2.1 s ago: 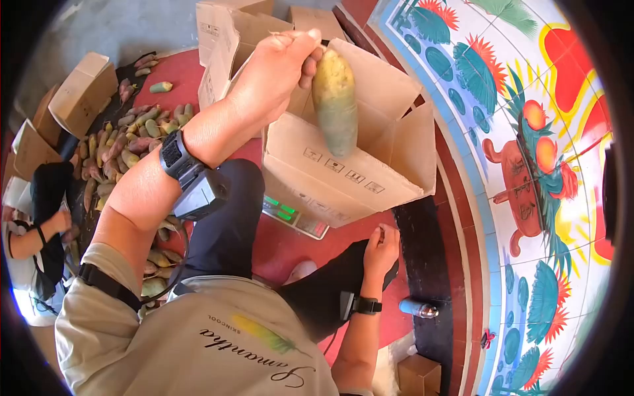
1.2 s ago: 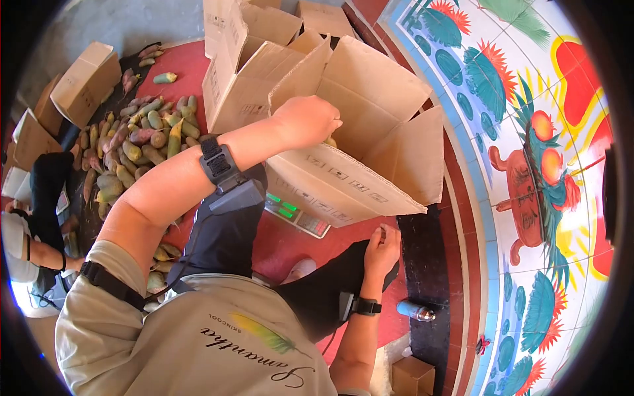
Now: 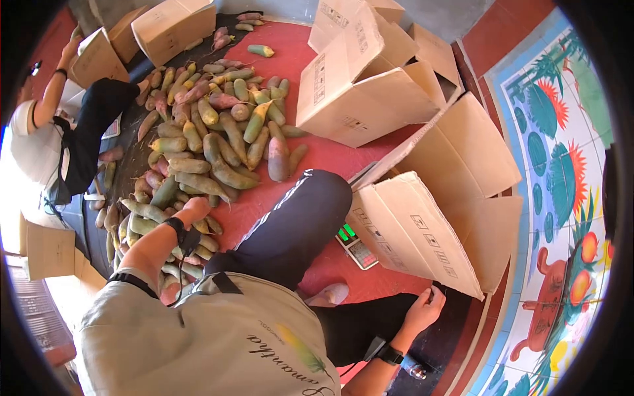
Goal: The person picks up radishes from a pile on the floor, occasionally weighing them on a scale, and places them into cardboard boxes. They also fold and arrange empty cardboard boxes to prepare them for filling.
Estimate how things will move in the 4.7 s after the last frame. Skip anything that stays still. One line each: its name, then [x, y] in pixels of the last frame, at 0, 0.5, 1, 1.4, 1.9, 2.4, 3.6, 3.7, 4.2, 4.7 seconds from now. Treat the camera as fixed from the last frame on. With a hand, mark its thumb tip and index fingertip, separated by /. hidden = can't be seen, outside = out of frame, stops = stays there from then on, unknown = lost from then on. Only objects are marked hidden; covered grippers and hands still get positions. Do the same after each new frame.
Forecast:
slender olive-green radish: [149, 211] [149, 211] [149, 211] [145, 211] [214, 189] [284, 116] hidden hidden hidden hidden
left hand: [204, 211]/[204, 210] [179, 209]/[178, 202] [175, 235]/[176, 223] [170, 216]/[174, 208] [213, 184]/[209, 168] [248, 119]/[240, 96] [343, 164]/[363, 148] [313, 162]/[328, 149] [206, 217]/[208, 204] [182, 239]/[186, 225]

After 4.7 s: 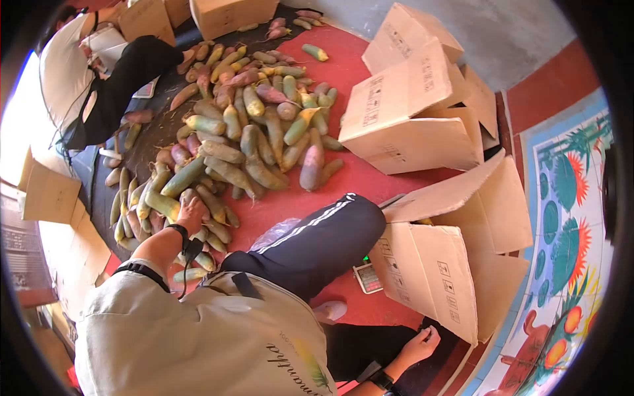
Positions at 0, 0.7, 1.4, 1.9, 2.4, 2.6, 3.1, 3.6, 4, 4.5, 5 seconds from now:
brownish-green radish: [222, 151] [222, 151] [222, 151] [222, 151] [224, 157] [221, 164] [219, 165] [301, 145] [504, 187] hidden hidden
plump yellow-green radish: hidden hidden [222, 194] [233, 204] stops
left hand: [197, 223]/[204, 210] [179, 216]/[178, 201] [218, 191]/[210, 192] [211, 179]/[206, 166] [203, 161]/[207, 143] [202, 173]/[201, 162] [204, 183]/[200, 184] [287, 142]/[278, 158] [485, 190]/[456, 205] [487, 240]/[485, 239] [286, 160]/[285, 157]

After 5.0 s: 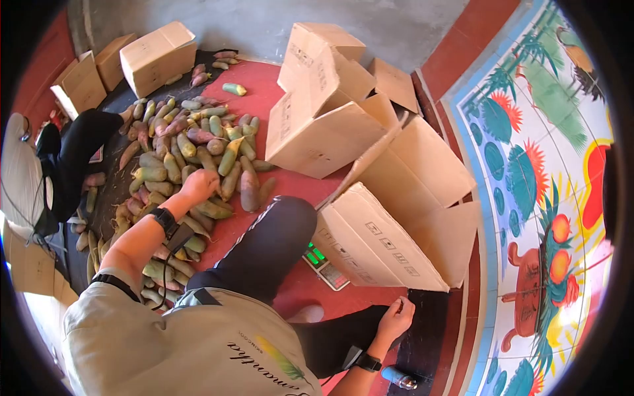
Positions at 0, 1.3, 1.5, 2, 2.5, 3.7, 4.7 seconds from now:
tapered green radish with long root: [213, 210] [213, 210] [213, 210] [213, 210] [190, 219] [316, 275] [443, 250]
left hand: [216, 182]/[215, 181] [139, 245]/[130, 231] [145, 238]/[139, 225] [180, 227]/[184, 210] [183, 230]/[185, 222] [289, 272]/[305, 249] [199, 245]/[200, 237]

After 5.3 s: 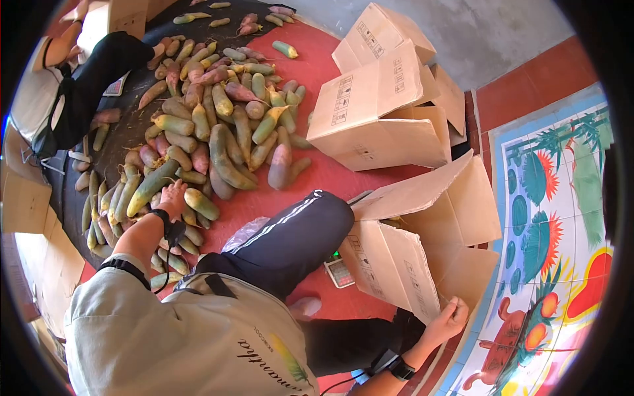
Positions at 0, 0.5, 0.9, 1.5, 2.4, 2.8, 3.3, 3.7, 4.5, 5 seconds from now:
plump yellow-green radish: [201, 204] [202, 209] [213, 220] [348, 223] [395, 317] [471, 302] [447, 292] hidden hidden hidden
left hand: [181, 202]/[185, 185] [173, 217]/[176, 206] [198, 217]/[195, 216] [296, 184]/[282, 193] [350, 258]/[344, 270] [262, 210]/[256, 211] [204, 222]/[201, 222] [184, 223]/[180, 219] [170, 212]/[166, 196] [147, 206]/[138, 187]
right hand: [456, 301]/[455, 300] [456, 300]/[455, 298] [455, 310]/[457, 306] [424, 322]/[429, 316] [381, 338]/[416, 320] [465, 328]/[481, 329] [456, 293]/[462, 292] [458, 295]/[458, 294] [452, 324]/[458, 319] [428, 336]/[434, 334]

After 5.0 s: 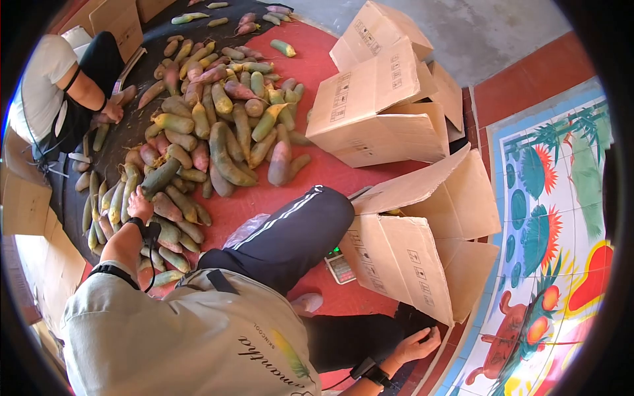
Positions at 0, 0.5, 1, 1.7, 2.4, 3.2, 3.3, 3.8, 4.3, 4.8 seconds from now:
purplish radish: [166, 207] [166, 207] [166, 207] [174, 217] [210, 220] [344, 295] [346, 298] [355, 296] [470, 290] hidden
left hand: [148, 204]/[139, 186] [151, 203]/[142, 186] [166, 211]/[168, 196] [159, 220]/[164, 201] [199, 214]/[192, 192] [319, 287]/[333, 264] [319, 293]/[340, 269] [332, 298]/[359, 270] [266, 206]/[267, 200] [197, 219]/[195, 213]
right hand: [430, 330]/[436, 328] [416, 325]/[422, 323] [415, 326]/[420, 324] [415, 325]/[418, 323] [416, 327]/[418, 324] [354, 316]/[376, 292] [345, 318]/[369, 290] [357, 317]/[382, 292] [473, 314]/[491, 310] [457, 289]/[455, 287]

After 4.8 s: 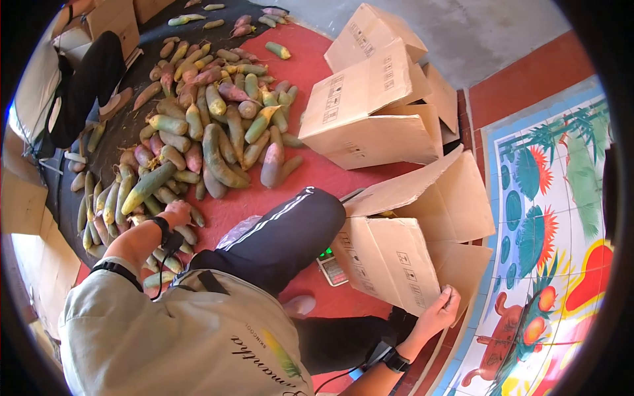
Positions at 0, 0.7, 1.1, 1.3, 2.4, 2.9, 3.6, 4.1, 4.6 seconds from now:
thick green radish: hidden [163, 233] [162, 236] [163, 237] [276, 220] [337, 286] [466, 293] [441, 277] hidden
left hand: [190, 220]/[189, 214] [156, 236]/[157, 225] [151, 233]/[153, 223] [152, 234]/[154, 227] [254, 225]/[274, 199] [310, 282]/[349, 271] [269, 215]/[286, 198] [186, 213]/[186, 208] [169, 225]/[169, 213]
right hand: [450, 291]/[447, 288] [449, 295]/[450, 291] [448, 295]/[449, 291] [447, 295]/[447, 291] [410, 306]/[421, 299] [335, 316]/[369, 285] [458, 323]/[483, 320] [450, 286]/[457, 281] [450, 288]/[452, 284]

